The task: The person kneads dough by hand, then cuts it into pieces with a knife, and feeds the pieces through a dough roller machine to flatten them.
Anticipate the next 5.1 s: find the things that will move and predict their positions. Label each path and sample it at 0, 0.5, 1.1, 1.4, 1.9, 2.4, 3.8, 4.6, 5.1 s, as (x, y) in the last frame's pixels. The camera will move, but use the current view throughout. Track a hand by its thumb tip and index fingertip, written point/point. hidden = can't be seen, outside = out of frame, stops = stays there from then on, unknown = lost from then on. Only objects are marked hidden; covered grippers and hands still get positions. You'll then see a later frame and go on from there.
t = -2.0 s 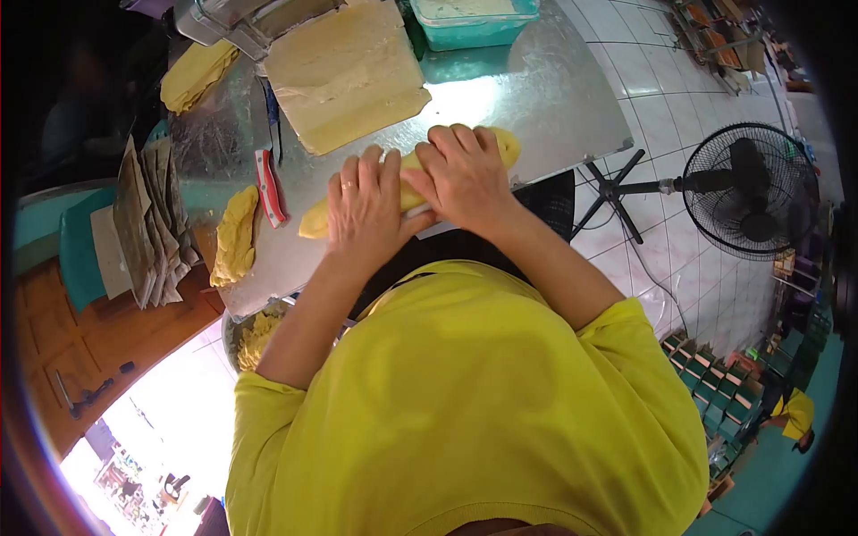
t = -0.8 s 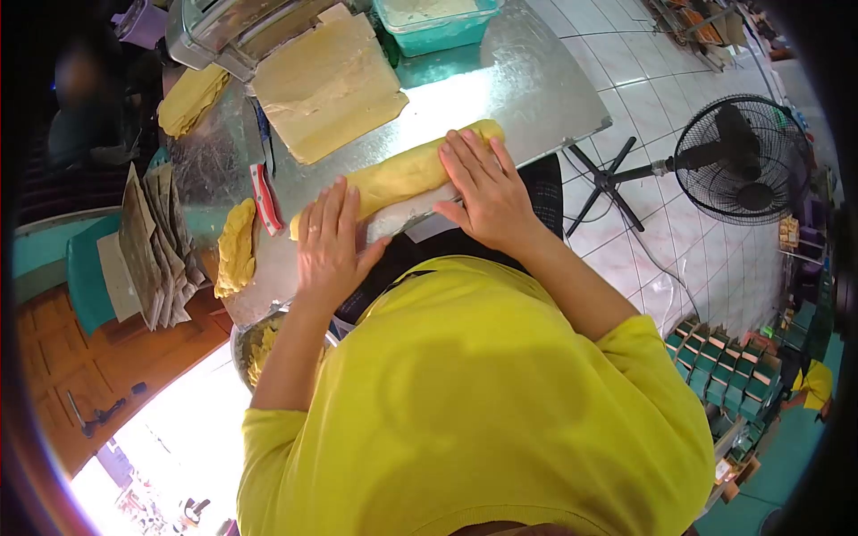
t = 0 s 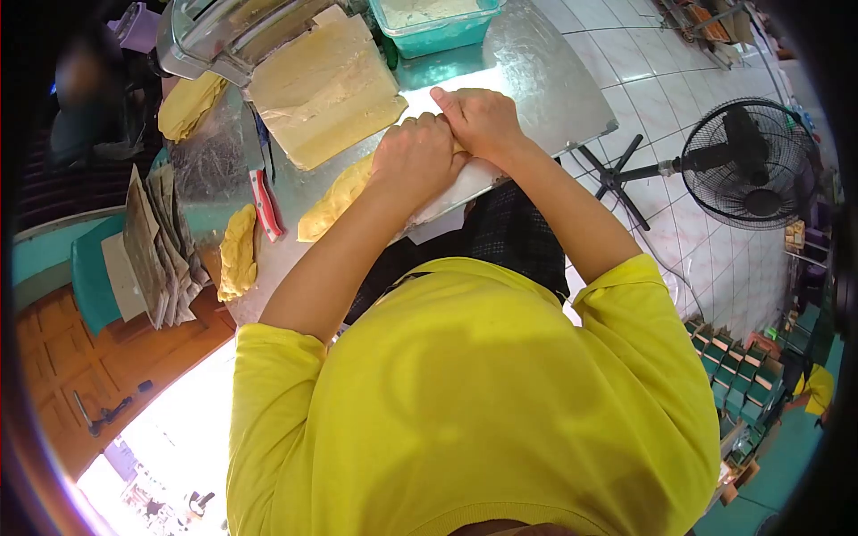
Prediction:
yellow dough log: (369, 177) (372, 178) (404, 164) (394, 150) (399, 191) (378, 186) (384, 172) stops
red-handled knife: (257, 177) (257, 177) (257, 177) (257, 177) (257, 177) (257, 177) (246, 176) (591, 132) (529, 133)
left hand: (461, 156)/(436, 139) (453, 156)/(435, 138) (429, 182)/(397, 154) (425, 159)/(384, 145) (424, 218)/(389, 170) (409, 220)/(355, 166) (379, 212)/(364, 174) (487, 150)/(470, 103) (492, 138)/(470, 119)
right hand: (434, 98)/(453, 115) (440, 123)/(441, 122) (436, 140)/(446, 129) (408, 118)/(436, 113) (418, 164)/(441, 156) (378, 166)/(381, 131) (255, 216)/(260, 209) (589, 163)/(593, 135) (535, 145)/(536, 149)

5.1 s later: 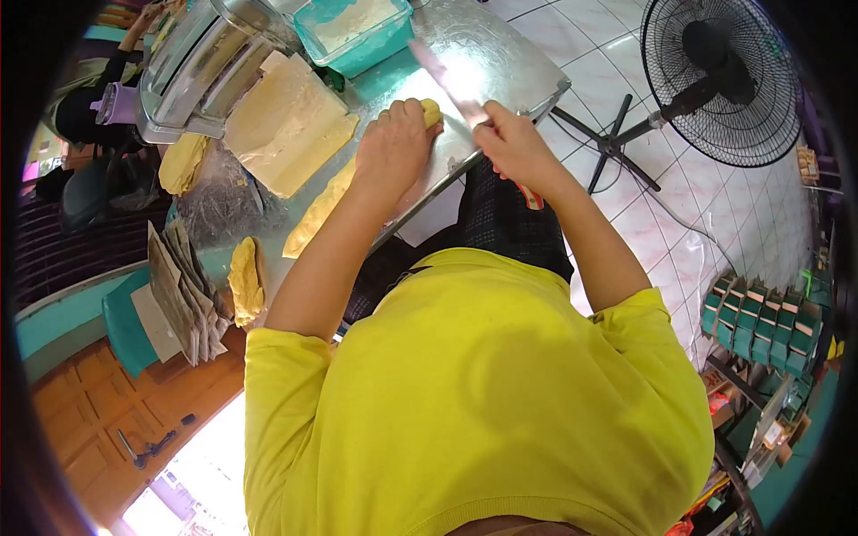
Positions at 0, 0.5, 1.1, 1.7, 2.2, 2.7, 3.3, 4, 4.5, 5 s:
yellow dough log: (349, 181) (343, 189) (341, 189) (334, 199) (329, 208) (328, 207) (323, 215) (321, 218) (335, 207) (375, 163)
red-handled knife: (472, 114) (444, 137) (426, 125) (425, 150) (434, 160) (418, 166) (418, 184) (395, 165) (446, 112) (451, 128)
row of dough slices: hidden hidden hidden (433, 114) (433, 114) (433, 114) (433, 114) (433, 114) (435, 68) (435, 66)
left hand: (439, 129)/(412, 117) (420, 142)/(396, 136) (418, 149)/(393, 131) (403, 161)/(383, 152) (387, 181)/(360, 154) (390, 177)/(369, 167) (380, 195)/(353, 172) (381, 194)/(358, 184) (363, 213)/(337, 180) (421, 148)/(401, 131)
right hand: (473, 123)/(481, 127) (445, 151)/(461, 151) (439, 148)/(450, 145) (436, 175)/(446, 167) (442, 185)/(454, 180) (430, 188)/(439, 182) (422, 214)/(436, 207) (404, 188)/(412, 182) (457, 136)/(464, 131) (453, 144)/(471, 145)

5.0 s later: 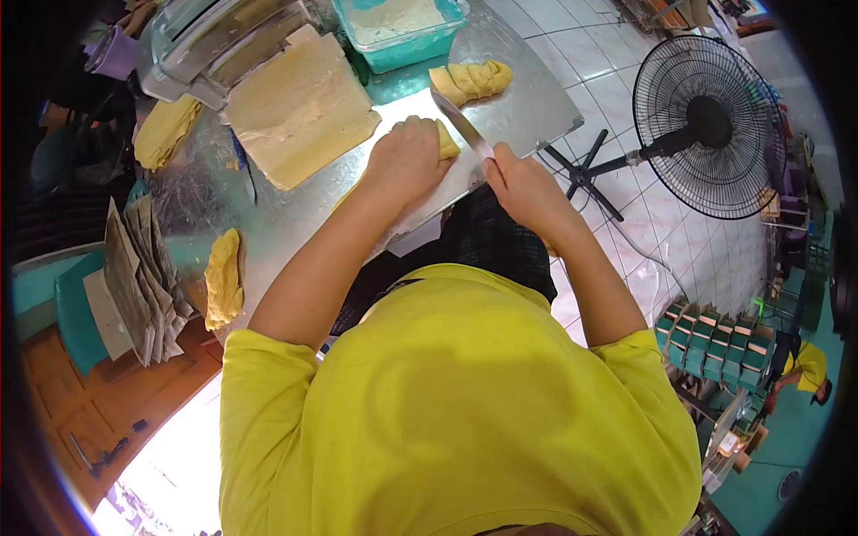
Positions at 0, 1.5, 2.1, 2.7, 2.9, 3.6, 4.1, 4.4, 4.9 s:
yellow dough log: (395, 167) (389, 177) (385, 184) (379, 191) (382, 184) (375, 197) (379, 195) (384, 195) (374, 200)
red-handled knife: (480, 146) (441, 139) (443, 180) (432, 167) (452, 178) (415, 173) (422, 208) (410, 210) (403, 194)
left hand: (447, 160)/(428, 140) (435, 173)/(417, 145) (417, 185)/(399, 161) (416, 196)/(394, 158) (410, 198)/(380, 158) (405, 201)/(387, 172) (396, 213)/(364, 170) (388, 215)/(370, 184) (381, 213)/(359, 186)
right hand: (486, 163)/(499, 166) (456, 164)/(467, 156) (461, 211)/(474, 204) (453, 187)/(461, 183) (472, 210)/(485, 202) (443, 191)/(447, 188) (445, 238)/(458, 229) (434, 237)/(445, 227) (423, 211)/(436, 198)

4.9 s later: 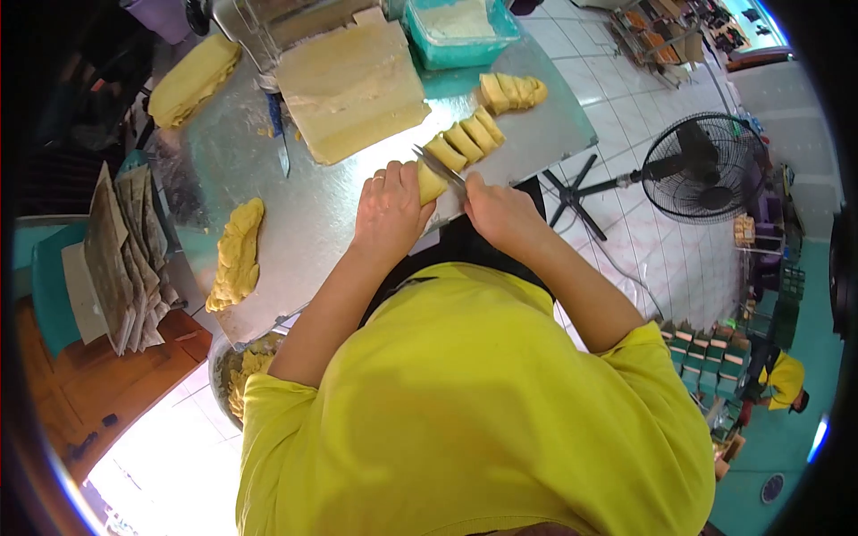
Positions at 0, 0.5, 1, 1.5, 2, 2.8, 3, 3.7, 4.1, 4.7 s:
yellow dough log: (424, 184) (436, 137) (434, 157) (424, 168) (414, 185) (244, 260) (224, 305) (228, 332) (255, 243) (331, 155)
red-handled knife: (456, 181) (473, 149) (458, 174) (434, 162) (445, 191) (377, 182) (253, 160) (223, 182) stops
row of dough slices: (466, 139) (483, 120) stops
pair of dough slices: hidden hidden hidden (431, 143) (431, 143) (431, 143) (431, 143) (431, 143) (430, 141) (443, 119)
left hand: (427, 198)/(413, 168) (449, 150)/(427, 121) (431, 181)/(421, 153) (427, 186)/(419, 155) (416, 198)/(404, 178) (229, 248)/(226, 248) (181, 284)/(208, 297) (226, 338)/(218, 320) (247, 250)/(240, 226) (331, 163)/(316, 140)
right hand: (467, 201)/(479, 190) (489, 169)/(496, 165) (478, 201)/(489, 192) (462, 181)/(463, 174) (463, 216)/(475, 206) (377, 194)/(390, 184) (249, 172)/(251, 159) (308, 185)/(304, 171) (423, 160)/(418, 138) (341, 158)/(334, 146)

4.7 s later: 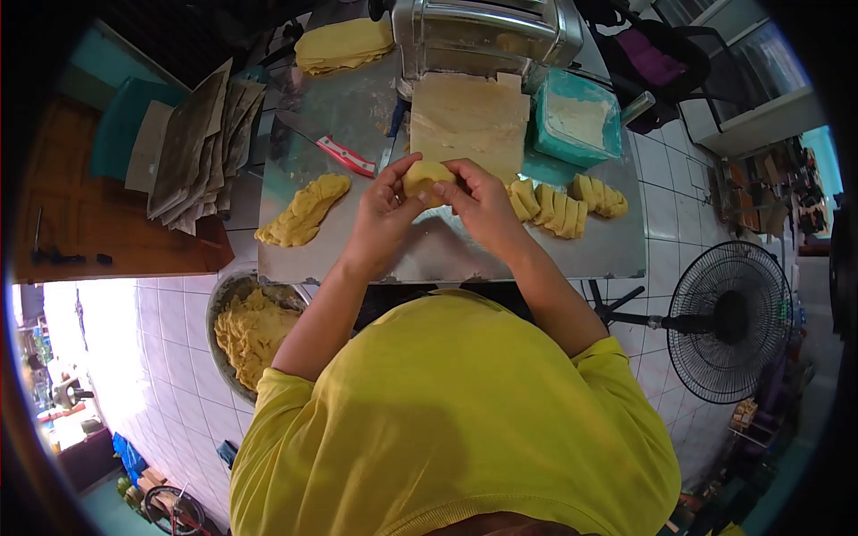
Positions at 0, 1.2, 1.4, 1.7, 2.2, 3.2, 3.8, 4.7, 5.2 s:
yellow dough log: (428, 181) (448, 177) (445, 178) (457, 180) outside outside (562, 125) outside outside
left hand: (425, 188)/(423, 163) (433, 170)/(439, 164) (444, 172)/(441, 166) (463, 190)/(461, 176) (416, 62)/(389, 48) (427, 52)/(418, 42) (417, 98)/(395, 61) (478, 1)/outside (471, 5)/outside
right hand: (434, 188)/(433, 175) (452, 181)/(454, 176) (451, 172)/(448, 171) (466, 169)/(464, 164) outside outside (575, 125)/(572, 125) (503, 5)/outside (488, 8)/(494, 7)

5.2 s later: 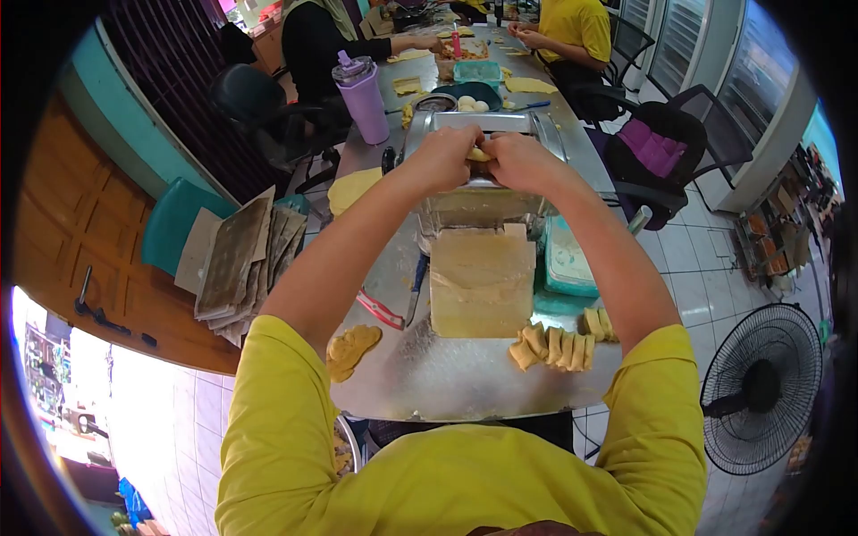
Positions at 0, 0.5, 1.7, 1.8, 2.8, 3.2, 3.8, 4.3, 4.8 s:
yellow dough log: (479, 153) (478, 154) (459, 163) (485, 210) (478, 238) (478, 246) (481, 256) (480, 265) (478, 275)
left hand: (469, 165)/(477, 142) (471, 162)/(470, 150) (466, 209)/(449, 202) (467, 205)/(449, 198) (467, 234)/(466, 225) (464, 255)/(467, 244) (461, 286)/(447, 260) (464, 300)/(453, 258) (464, 312)/(457, 275)
right hand: (484, 165)/(490, 161) (491, 164)/(488, 156) (460, 162)/(471, 161) (466, 160)/(472, 159) (490, 168)/(489, 164) (502, 250)/(494, 248) (495, 287)/(503, 273) (496, 299)/(516, 264) (494, 312)/(499, 282)

